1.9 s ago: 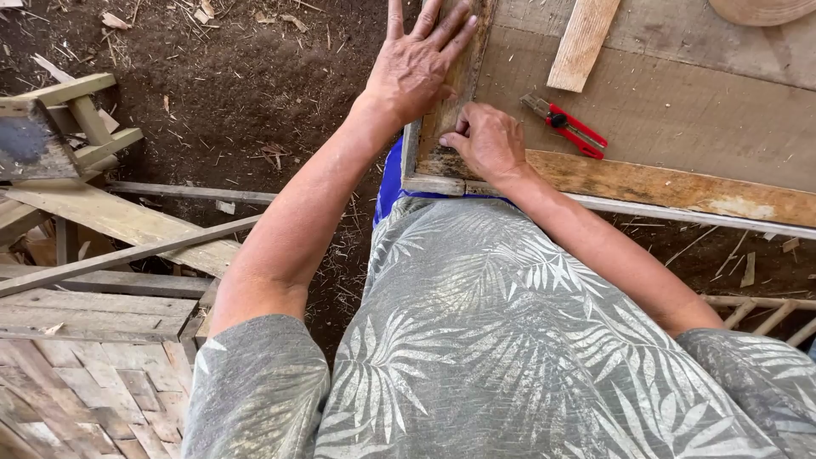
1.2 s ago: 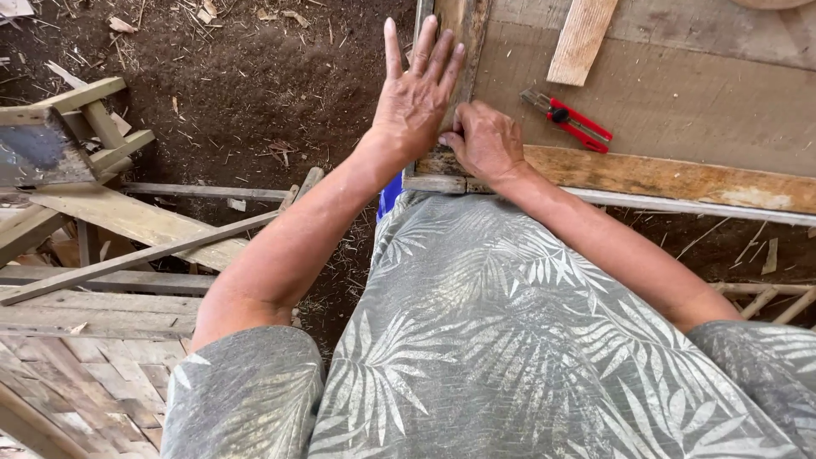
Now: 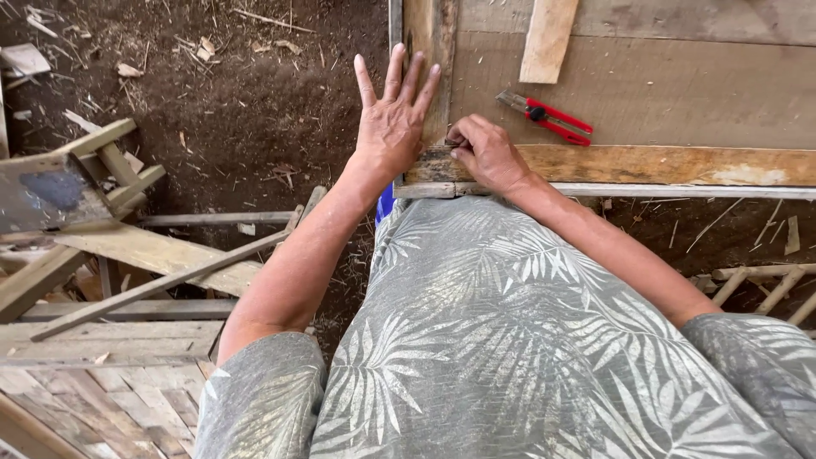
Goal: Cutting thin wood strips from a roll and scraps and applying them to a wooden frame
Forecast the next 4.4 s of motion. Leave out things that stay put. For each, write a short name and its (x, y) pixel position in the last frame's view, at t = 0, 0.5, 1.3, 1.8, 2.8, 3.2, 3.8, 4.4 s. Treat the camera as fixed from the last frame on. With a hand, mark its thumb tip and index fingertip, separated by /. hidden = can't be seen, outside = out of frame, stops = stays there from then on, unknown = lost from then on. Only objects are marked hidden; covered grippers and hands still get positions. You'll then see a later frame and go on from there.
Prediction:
red utility knife: (548, 119) (548, 119) (548, 119) (548, 119) (544, 125) (551, 126) (649, 113) outside
left hand: (416, 130)/(439, 67) (427, 142)/(439, 84) (572, 35)/(574, 13) outside outside outside outside outside
right hand: (453, 152)/(455, 142) (510, 116)/(512, 119) (715, 23)/outside outside (567, 140)/(579, 127) (584, 127)/(580, 130) (650, 124)/(650, 117) outside

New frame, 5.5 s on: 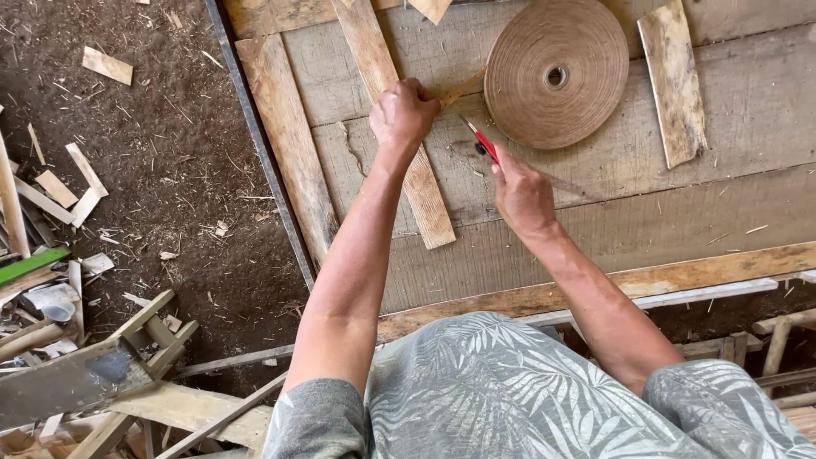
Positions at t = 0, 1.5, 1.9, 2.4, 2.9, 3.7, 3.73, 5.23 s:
red utility knife: (485, 144) (476, 139) (463, 154) (462, 153) (462, 153) (467, 190) stops
short strip of brown perforated tape: hidden hidden hidden hidden (426, 137) (379, 135) (372, 125) outside
left hand: (427, 102)/(427, 103) (415, 141)/(422, 143) (414, 143)/(419, 141) (418, 139)/(418, 141) (420, 147)/(424, 147) (365, 140)/(368, 148) (355, 132)/(360, 138) outside
right hand: (493, 166)/(497, 145) (484, 158)/(477, 141) (473, 173)/(467, 153) (475, 173)/(470, 152) (473, 174)/(468, 156) (382, 120)/(388, 130) (375, 113)/(381, 121) outside

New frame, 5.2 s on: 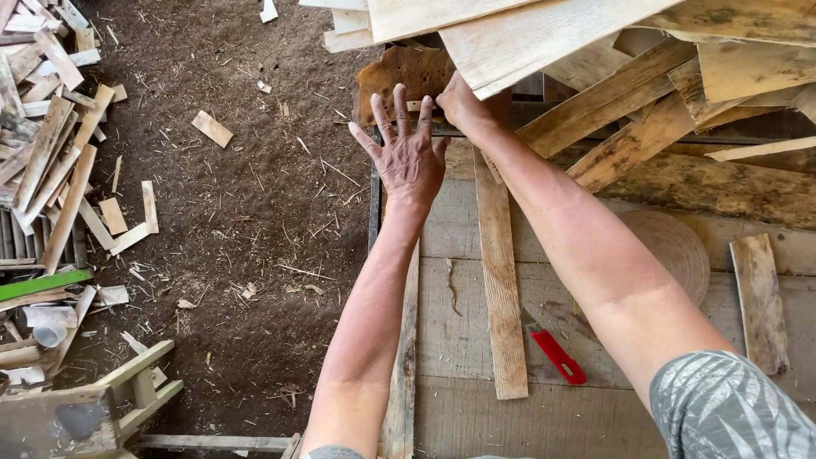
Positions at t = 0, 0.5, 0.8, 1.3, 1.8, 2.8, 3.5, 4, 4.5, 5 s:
short strip of brown perforated tape: (418, 106) (455, 93) (459, 210) (469, 427) (431, 443) (432, 441) (404, 391) (406, 376) (408, 373) (408, 365)
right hand: (443, 94)/(450, 94) (486, 89)/(505, 96) (549, 205)/(560, 209) (495, 430)/(497, 427) (449, 444)/(453, 436) (448, 458)/(452, 458) (415, 415)/(421, 414) (414, 398)/(421, 400) (416, 396)/(423, 393) (413, 385)/(424, 385)

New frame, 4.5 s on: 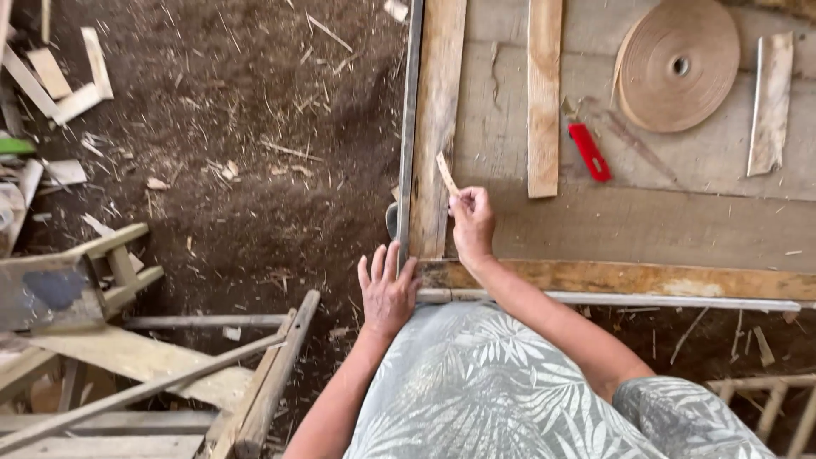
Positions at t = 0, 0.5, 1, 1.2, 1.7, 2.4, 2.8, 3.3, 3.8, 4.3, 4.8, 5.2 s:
short strip of brown perforated tape: (446, 175) (441, 176) (439, 177) (440, 177) (440, 180) (436, 213) (437, 239) (438, 272) (432, 266) (433, 261) hidden hidden
right hand: (453, 197)/(460, 195) (445, 196)/(457, 195) (442, 196)/(458, 197) (442, 193)/(459, 193) (441, 192)/(459, 195) (447, 231)/(457, 225) (464, 283)/(470, 273) (446, 258)/(451, 260) (443, 248)/(443, 250) (443, 239)/(437, 232) (441, 294)/(429, 266) (438, 297)/(428, 268)

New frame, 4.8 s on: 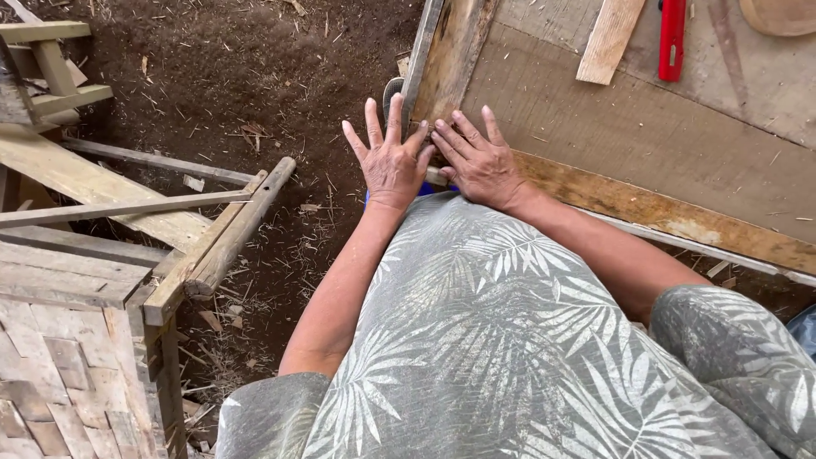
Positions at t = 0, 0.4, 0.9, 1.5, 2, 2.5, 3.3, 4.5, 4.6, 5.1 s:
left hand: (430, 151)/(424, 127) (428, 153)/(428, 129) (416, 147)/(427, 122) (426, 130)/(379, 91) (419, 127)/(400, 110) (418, 120)/(401, 111) (418, 129)/(385, 95) (423, 127)/(403, 108) stops
right hand: (438, 170)/(433, 133) (434, 171)/(431, 136) (442, 144)/(442, 104) (433, 151)/(444, 102) (434, 152)/(438, 109) (436, 153)/(438, 109) (450, 147)/(449, 102) (446, 144)/(450, 99) (442, 143)/(450, 96) (449, 141)/(450, 93)

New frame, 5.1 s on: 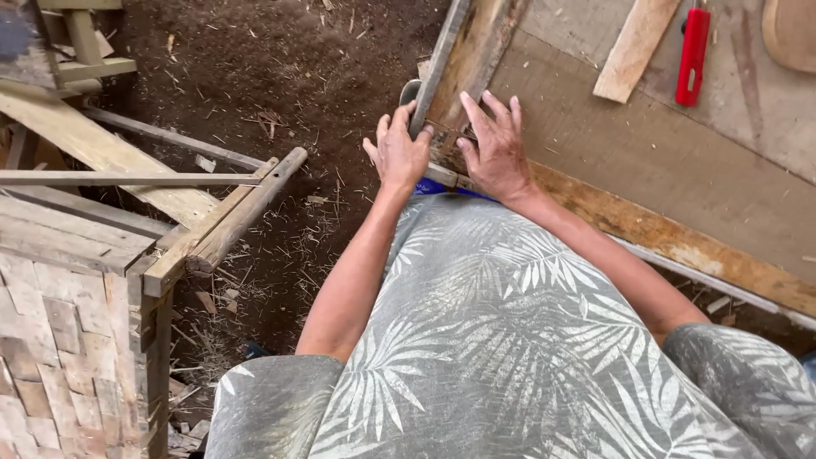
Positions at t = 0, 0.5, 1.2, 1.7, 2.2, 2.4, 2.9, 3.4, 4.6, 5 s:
red utility knife: (692, 51) (692, 51) (692, 51) (692, 51) (692, 51) (710, 39) (773, 75) outside outside outside
large roll of brown tape: (792, 31) (792, 31) (792, 31) (792, 31) (792, 31) (792, 31) (792, 31) outside outside outside
left hand: (434, 128)/(418, 103) (431, 129)/(412, 107) (428, 128)/(409, 116) (428, 129)/(409, 114) (426, 132)/(397, 96) (449, 109)/(425, 67) outside outside outside outside
right hand: (459, 138)/(465, 90) (470, 136)/(473, 93) (440, 146)/(426, 112) (512, 112)/(509, 70) (675, 88)/(713, 56) (667, 74)/(721, 36) (729, 104)/(748, 80) (778, 53)/outside (764, 19)/outside (749, 20)/outside

